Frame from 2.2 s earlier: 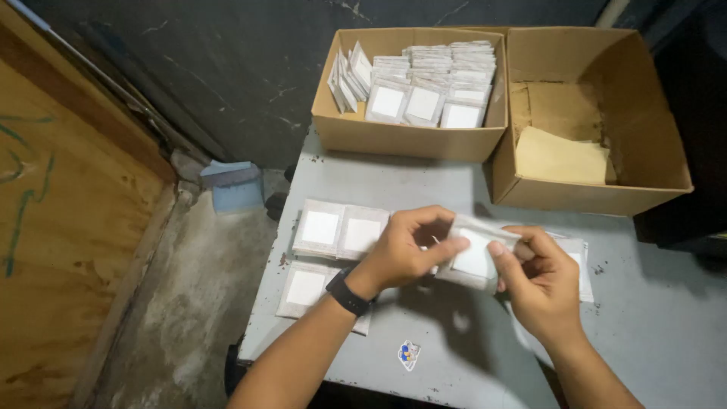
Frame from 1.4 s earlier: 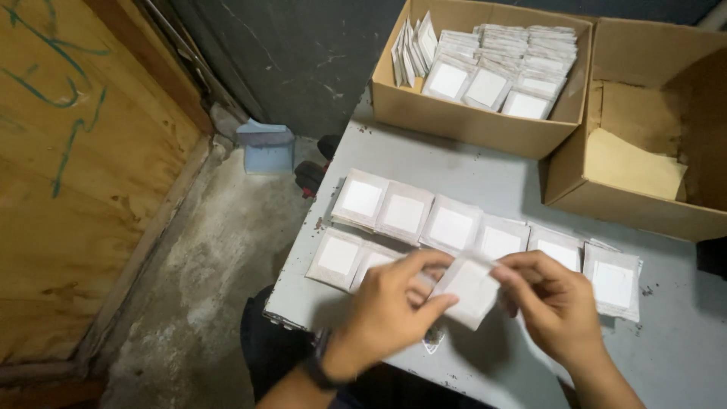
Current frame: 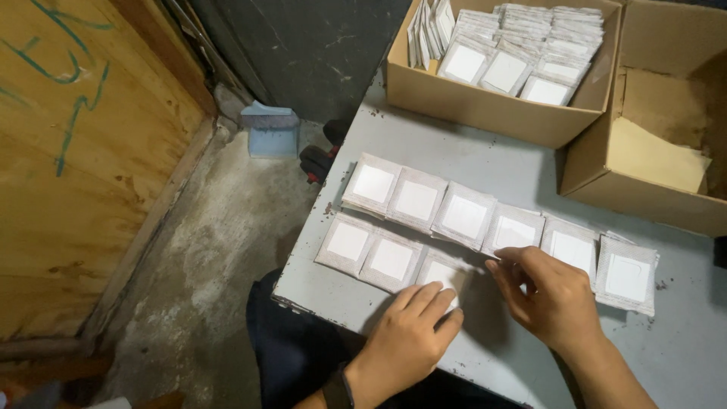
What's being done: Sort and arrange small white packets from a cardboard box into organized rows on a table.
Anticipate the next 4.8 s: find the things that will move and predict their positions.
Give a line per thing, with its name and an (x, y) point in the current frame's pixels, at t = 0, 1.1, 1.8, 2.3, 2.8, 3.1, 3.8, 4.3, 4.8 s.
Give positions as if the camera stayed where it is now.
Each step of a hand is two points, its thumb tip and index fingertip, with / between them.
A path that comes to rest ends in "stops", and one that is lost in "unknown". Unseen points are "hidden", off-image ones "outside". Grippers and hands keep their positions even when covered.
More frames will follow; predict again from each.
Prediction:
small white packet: hidden hidden hidden hidden hidden (506, 76) (542, 208) (522, 237) (535, 233)
left hand: (450, 321)/(456, 312) (434, 317)/(451, 308) (496, 110)/(499, 113) (503, 52)/(512, 53) (499, 56)/(504, 60) (501, 63)/(511, 57) (536, 203)/(540, 176) (530, 228)/(524, 229) (524, 229)/(511, 223)
right hand: (494, 265)/(501, 260) (494, 265)/(501, 261) (553, 243)/(532, 233) (541, 241)/(535, 231) (536, 239)/(535, 232) (537, 242)/(535, 233) (533, 241)/(561, 206) (524, 248)/(522, 241) (514, 257)/(515, 241)

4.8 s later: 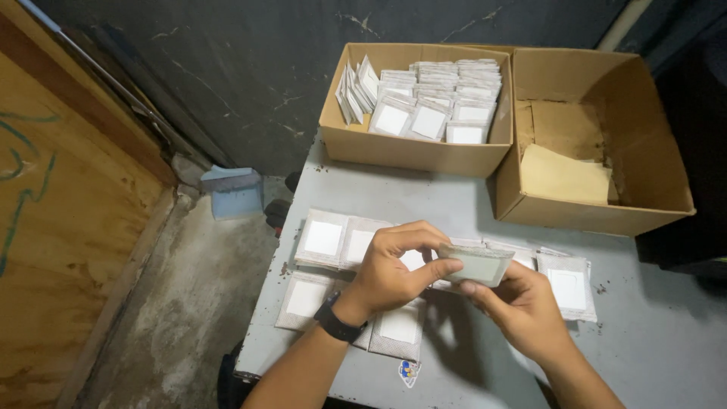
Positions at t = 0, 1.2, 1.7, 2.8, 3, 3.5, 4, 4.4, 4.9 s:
small white packet: (475, 265) (472, 279) (490, 255) (488, 262) (484, 269) (471, 279) (456, 301) (450, 346) (441, 331)
left hand: (460, 265)/(448, 262) (457, 258)/(453, 263) (464, 260)/(454, 263) (474, 282)/(450, 292) (475, 282)/(451, 292) (470, 268)/(437, 282) (376, 195)/(387, 198) (335, 180)/(343, 176) (265, 169)/(275, 163)
right hand: (466, 289)/(464, 273) (466, 287)/(468, 290) (472, 278)/(480, 273) (501, 267)/(495, 274) (496, 271)/(511, 300) (481, 277)/(482, 294) (465, 293)/(460, 275) (470, 343)/(490, 305) (440, 359)/(434, 336)

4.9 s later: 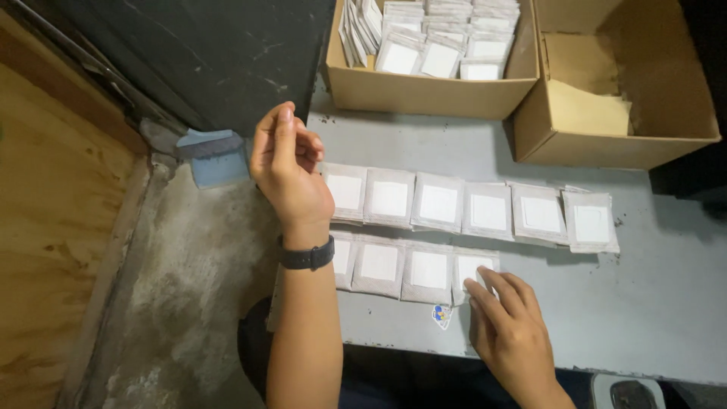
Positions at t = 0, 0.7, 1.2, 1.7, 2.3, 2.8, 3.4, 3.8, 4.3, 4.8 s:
small white packet: hidden hidden hidden hidden (477, 75) (476, 72) (472, 87) (492, 158) (487, 169) (479, 184)
left hand: (284, 116)/(292, 109) (288, 116)/(296, 112) (290, 115)/(298, 111) (291, 111)/(295, 106) (317, 123)/(322, 120) (335, 119)/(339, 117) (423, 151)/(412, 123) (470, 179)/(460, 176) (487, 201)/(474, 199) (487, 210)/(474, 209)
right hand: (475, 302)/(468, 281) (475, 303)/(469, 284) (499, 363)/(469, 373) (498, 349)/(477, 335) (479, 84)/(482, 63) (484, 62)/(492, 57) (517, 57)/(508, 62) (482, 199)/(496, 158) (496, 199)/(492, 199) (494, 204)/(493, 210)

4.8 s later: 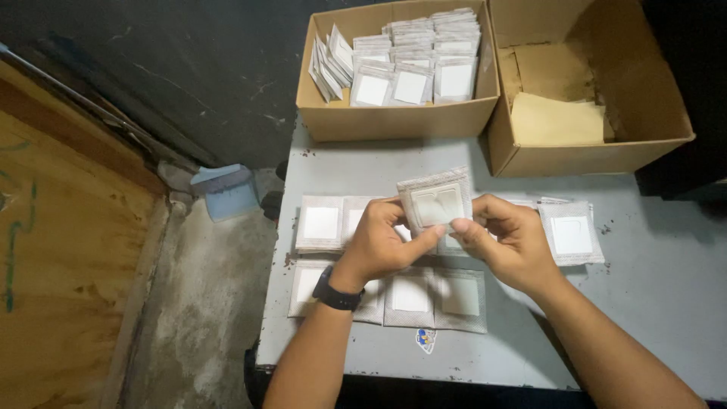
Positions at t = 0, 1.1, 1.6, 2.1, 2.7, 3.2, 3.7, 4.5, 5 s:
small white packet: (436, 204) (417, 187) (334, 149) (341, 150) (428, 196) (427, 186) (439, 220) (437, 236) (421, 222)
left hand: (444, 230)/(434, 230) (423, 197)/(408, 217) (335, 171)/(337, 193) (343, 171)/(343, 190) (418, 209)/(407, 224) (431, 214)/(421, 213) (429, 218)/(428, 211) (451, 223)/(446, 228) (416, 200)/(416, 210)
right hand: (454, 223)/(455, 228) (460, 227)/(462, 222) (404, 374)/(409, 310) (406, 374)/(408, 310) (446, 324)/(452, 264) (456, 211)/(450, 213) (462, 227)/(461, 237) (459, 233)/(458, 240) (449, 244)/(459, 244)

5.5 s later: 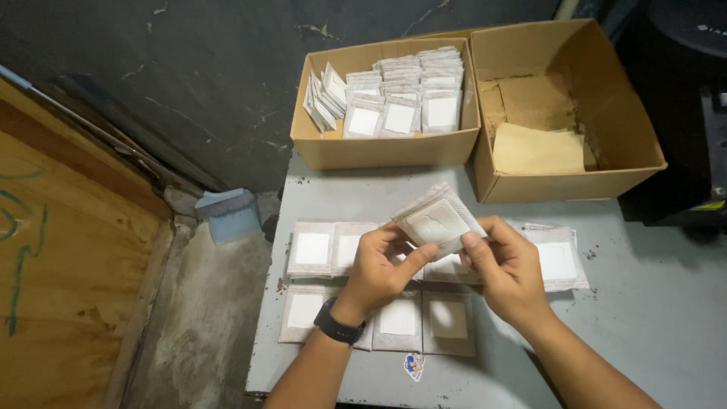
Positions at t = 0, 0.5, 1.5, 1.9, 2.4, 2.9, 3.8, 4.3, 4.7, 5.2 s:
small white packet: (438, 223) (444, 226) (445, 246) (464, 247) (512, 341) (497, 327) (493, 322) (500, 330) stops
left hand: (436, 249)/(433, 235) (440, 256)/(433, 252) (415, 233)/(410, 241) (390, 219)/(394, 225) (400, 226)/(402, 233) (395, 224)/(398, 230) (288, 196)/(297, 191) (237, 218)/(268, 227) (272, 206)/(267, 207) (268, 206)/(266, 202)
right hand: (468, 239)/(456, 244) (447, 249)/(444, 242) (440, 248)/(438, 252) (471, 263)/(488, 212) (514, 371)/(533, 321) (482, 359)/(489, 332) (479, 360)/(477, 340) (481, 179)/(464, 161) (444, 114)/(440, 99) (449, 115)/(443, 102)

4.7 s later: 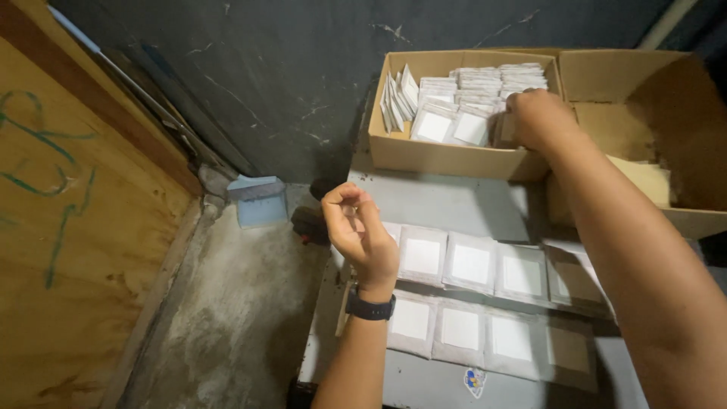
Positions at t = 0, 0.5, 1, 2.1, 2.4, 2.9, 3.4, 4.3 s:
small white packet: (505, 128) (504, 131) (504, 129) (503, 135) (528, 244) (542, 268) (549, 272) (556, 280)
left hand: (363, 196)/(360, 197) (357, 196)/(356, 192) (369, 194)/(367, 189) (447, 206)/(440, 187) (505, 254)/(504, 248) (540, 293)/(530, 279) (536, 295)/(530, 286) (521, 275)/(509, 300)
right hand: (517, 126)/(514, 111) (525, 127)/(518, 113) (515, 134)/(511, 128) (518, 127)/(526, 127) (531, 242)/(539, 232) (527, 295)/(532, 296) (544, 294)/(536, 301) (573, 288)/(546, 309)

